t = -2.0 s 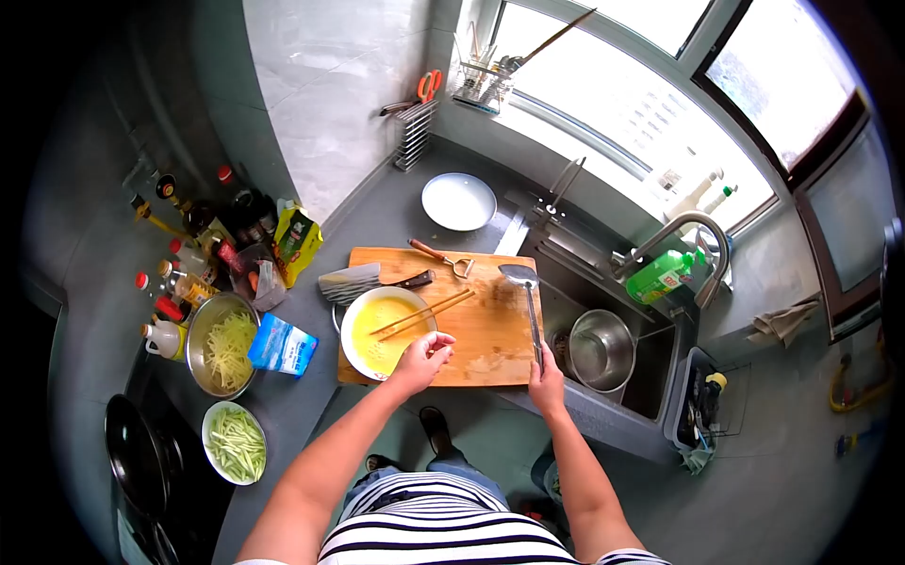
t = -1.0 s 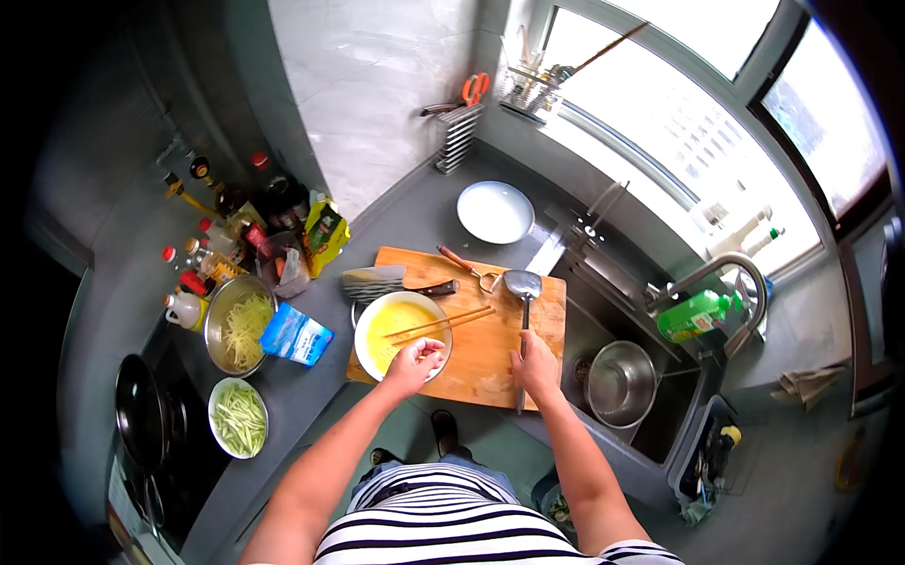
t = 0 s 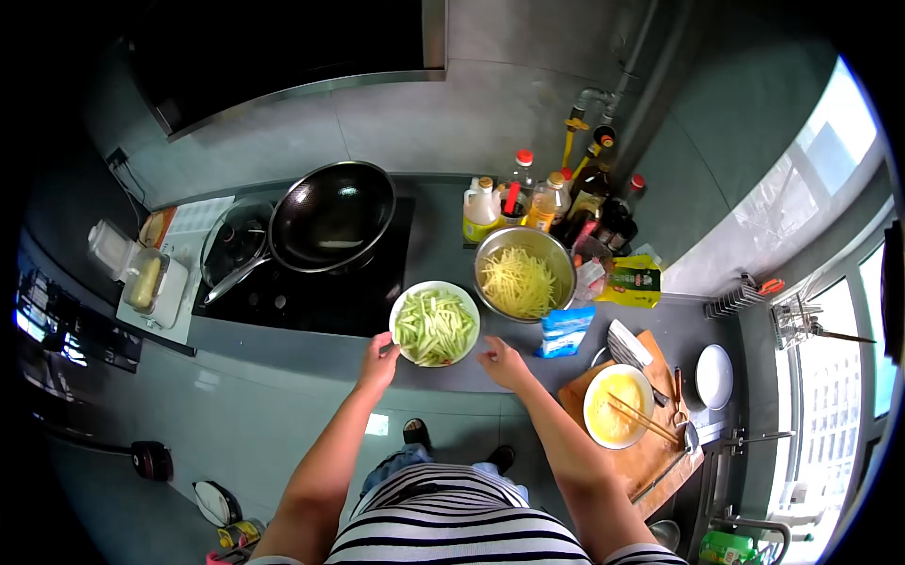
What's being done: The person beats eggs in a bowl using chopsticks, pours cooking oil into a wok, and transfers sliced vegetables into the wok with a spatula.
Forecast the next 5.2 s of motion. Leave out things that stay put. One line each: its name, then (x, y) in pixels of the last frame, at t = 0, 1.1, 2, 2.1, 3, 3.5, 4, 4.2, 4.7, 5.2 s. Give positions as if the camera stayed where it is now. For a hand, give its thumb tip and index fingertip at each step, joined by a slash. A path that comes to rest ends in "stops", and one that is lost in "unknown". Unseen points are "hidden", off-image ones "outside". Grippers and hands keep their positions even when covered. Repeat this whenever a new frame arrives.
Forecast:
pair of wooden chopsticks: (643, 418) (643, 418) (643, 418) (643, 418) (643, 418) (643, 418) (639, 414) (648, 421) (646, 437) (639, 431)
left hand: (397, 345)/(393, 334) (392, 344)/(389, 327) (402, 349)/(399, 326) (401, 349)/(398, 326) (452, 342)/(449, 312) (554, 388)/(559, 381) (585, 395)/(583, 381) stops
right hand: (479, 355)/(488, 336) (460, 351)/(464, 341) (470, 353)/(475, 346) (469, 353)/(474, 347) (515, 365)/(517, 354) (640, 421)/(632, 434) (671, 422)/(664, 418) (676, 431)/(671, 426) (669, 448)/(664, 442) (665, 441)/(659, 435)

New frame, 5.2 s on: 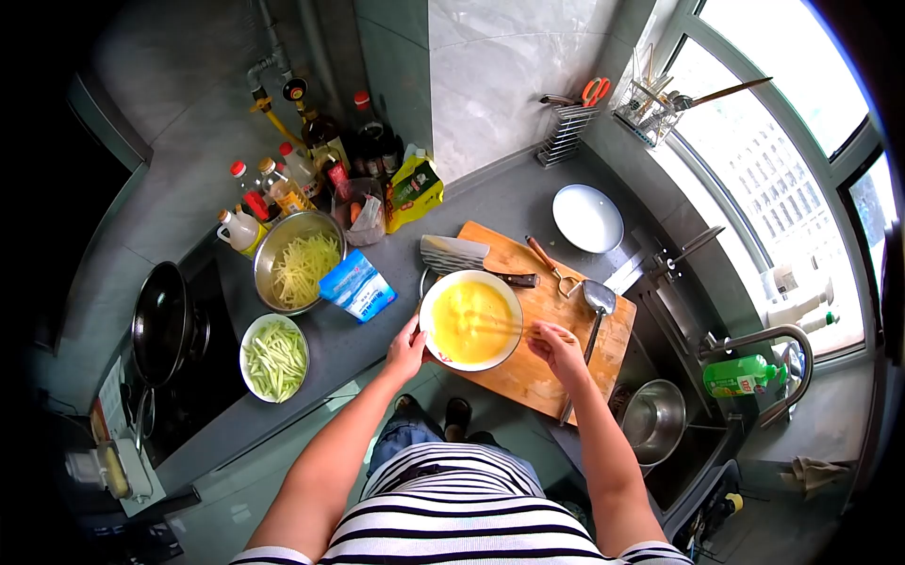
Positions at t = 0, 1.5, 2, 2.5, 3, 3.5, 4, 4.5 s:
pair of wooden chopsticks: (515, 331) (533, 332) (513, 320) (547, 327) (510, 335) (537, 314) (531, 338) (538, 326)
right hand: (546, 327)/(537, 325) (568, 325)/(558, 326) (538, 315)/(528, 315) (576, 319)/(567, 318) (535, 326)/(526, 326) (566, 314)/(555, 313) (566, 335)/(555, 334) (564, 335)/(553, 333)

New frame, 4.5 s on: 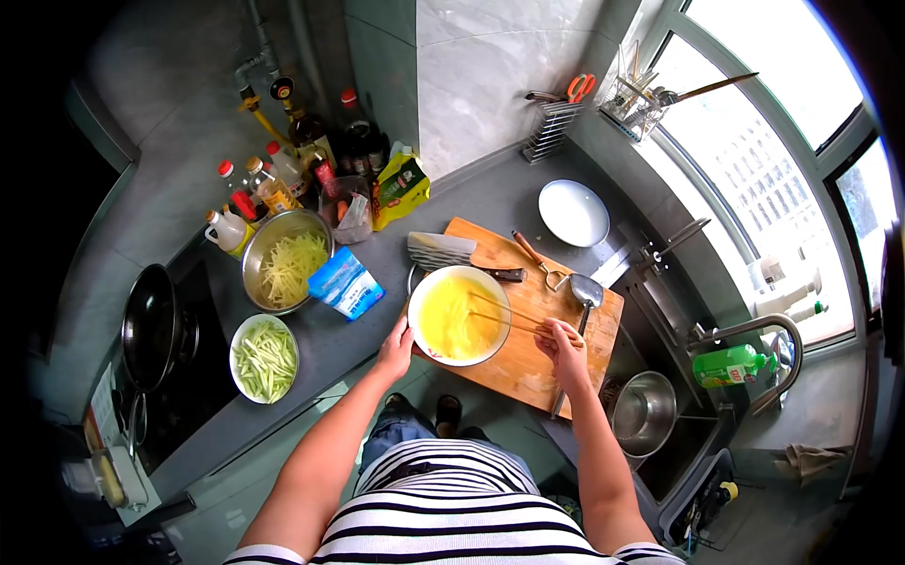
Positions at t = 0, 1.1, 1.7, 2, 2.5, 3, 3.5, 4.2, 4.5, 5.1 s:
pair of wooden chopsticks: (526, 319) (537, 319) (536, 325) (521, 326) (509, 318) (514, 330) (540, 312) (508, 325) (528, 308) (530, 302)
left hand: (411, 329)/(404, 317) (411, 329)/(404, 317) (411, 329)/(405, 314) (411, 328)/(404, 314) (416, 323)/(422, 328) (416, 317)/(414, 328) (411, 301)/(418, 297) (391, 302)/(402, 297) stops
right hand: (553, 328)/(542, 326) (563, 322)/(553, 320) (560, 313)/(550, 316) (553, 311)/(543, 316) (540, 316)/(531, 317) (545, 325)/(535, 324) (575, 314)/(566, 313) (558, 313)/(542, 312) (562, 312)/(547, 308) (564, 309)/(548, 307)

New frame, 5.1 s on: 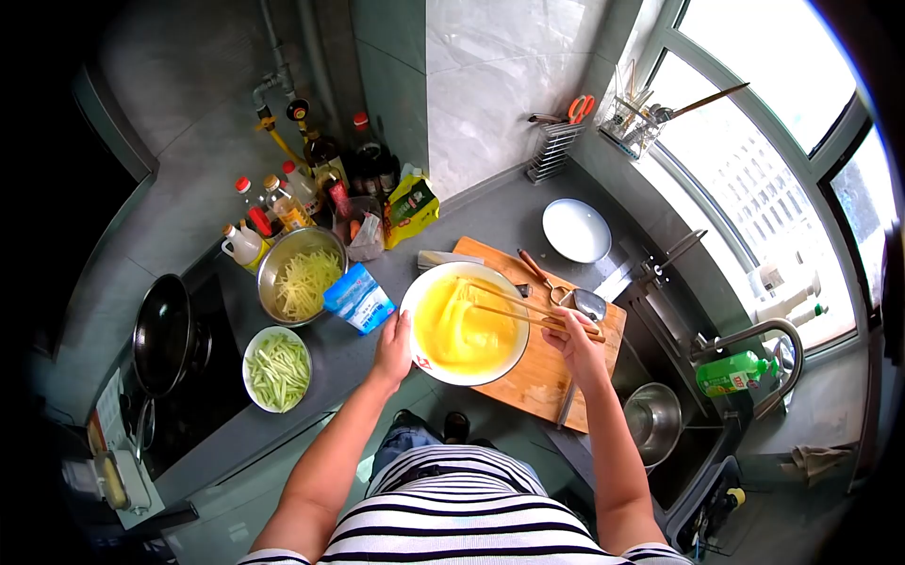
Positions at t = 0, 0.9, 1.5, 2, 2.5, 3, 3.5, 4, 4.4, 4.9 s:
pair of wooden chopsticks: (534, 314) (548, 311) (520, 335) (532, 320) (541, 323) (554, 309) (534, 330) (512, 317) (535, 327) (509, 304)
right hand: (567, 319)/(551, 318) (585, 310)/(570, 310) (565, 320)/(548, 320) (570, 318)/(555, 317) (575, 320)/(560, 321) (583, 304)/(568, 306) (571, 311)/(557, 316) (545, 310)/(531, 312) (570, 307)/(558, 310) (537, 302)/(523, 300)

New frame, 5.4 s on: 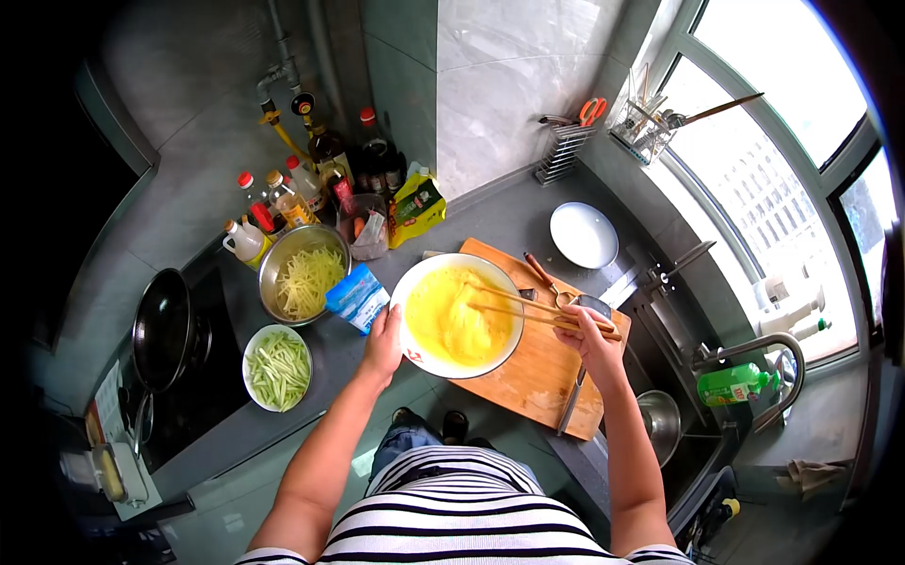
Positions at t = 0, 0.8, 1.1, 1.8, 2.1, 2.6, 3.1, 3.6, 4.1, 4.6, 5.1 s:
white bowl of beaten eggs: (457, 316) (463, 325) (459, 326) (461, 326) (461, 326) (458, 324) (460, 328) (463, 330) (462, 333) stops
pair of wooden chopsticks: (542, 312) (521, 338) (548, 319) (552, 318) (556, 330) (563, 332) (558, 347) (554, 340) (556, 334) (554, 339) (556, 331)
right hand: (584, 311)/(567, 308) (569, 323)/(549, 324) (590, 320)/(572, 319) (589, 320)/(573, 320) (587, 319)/(573, 322) (600, 319)/(584, 321) (595, 327)/(579, 331) (598, 322)/(581, 322) (597, 325)/(581, 325) (595, 328)/(578, 331) (593, 330)/(576, 332)

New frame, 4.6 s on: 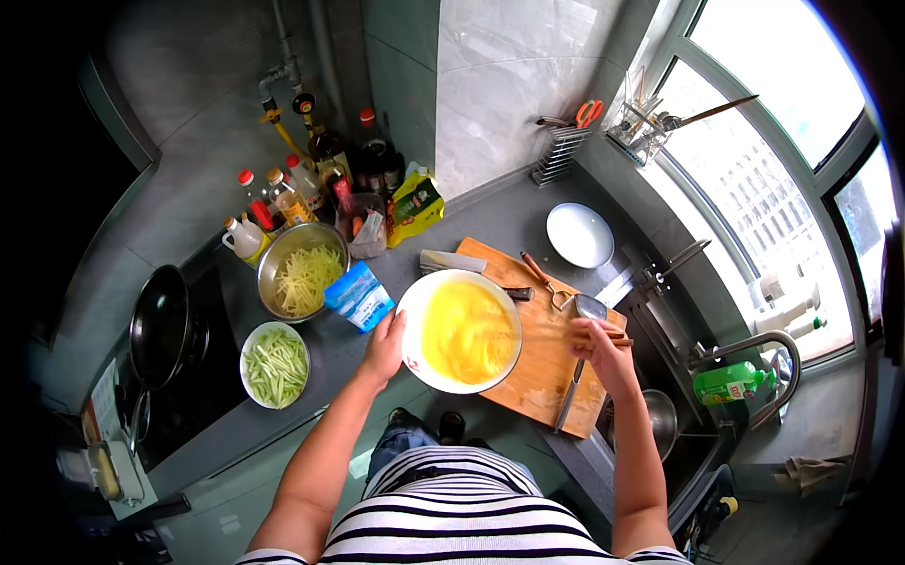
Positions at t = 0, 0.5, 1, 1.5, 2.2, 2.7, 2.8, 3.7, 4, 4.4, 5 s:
metal spatula: (581, 357) (581, 357) (581, 357) (581, 357) (581, 357) (581, 357) (581, 357) (581, 357) (581, 357) (581, 357) (435, 268)
pair of wooden chopsticks: (552, 332) (553, 324) (553, 323) (552, 323) (551, 319) (534, 321) (539, 324) (488, 322) (494, 324) (517, 331) (517, 331)
right hand: (591, 323)/(574, 327) (589, 325)/(572, 327) (589, 322)/(572, 324) (584, 324)/(567, 327) (583, 320)/(566, 322) (563, 323)/(549, 324) (562, 323)/(548, 324) (533, 318)/(520, 321) (544, 322)/(529, 325) (577, 370)/(589, 373) (471, 327)/(474, 316)

